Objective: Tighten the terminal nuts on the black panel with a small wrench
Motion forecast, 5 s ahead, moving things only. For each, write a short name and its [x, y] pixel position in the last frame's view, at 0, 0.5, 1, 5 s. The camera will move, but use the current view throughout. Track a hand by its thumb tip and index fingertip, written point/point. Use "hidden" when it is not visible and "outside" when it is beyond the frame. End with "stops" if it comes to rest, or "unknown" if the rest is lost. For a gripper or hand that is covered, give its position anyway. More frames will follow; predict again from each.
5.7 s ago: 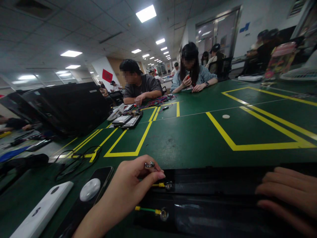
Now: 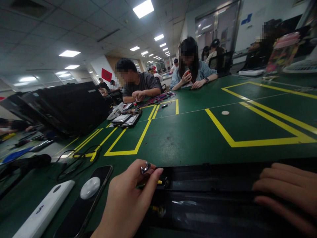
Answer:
left hand: [159, 170]/[156, 175] [157, 169]/[157, 173] [152, 168]/[153, 172] [155, 167]/[151, 173]

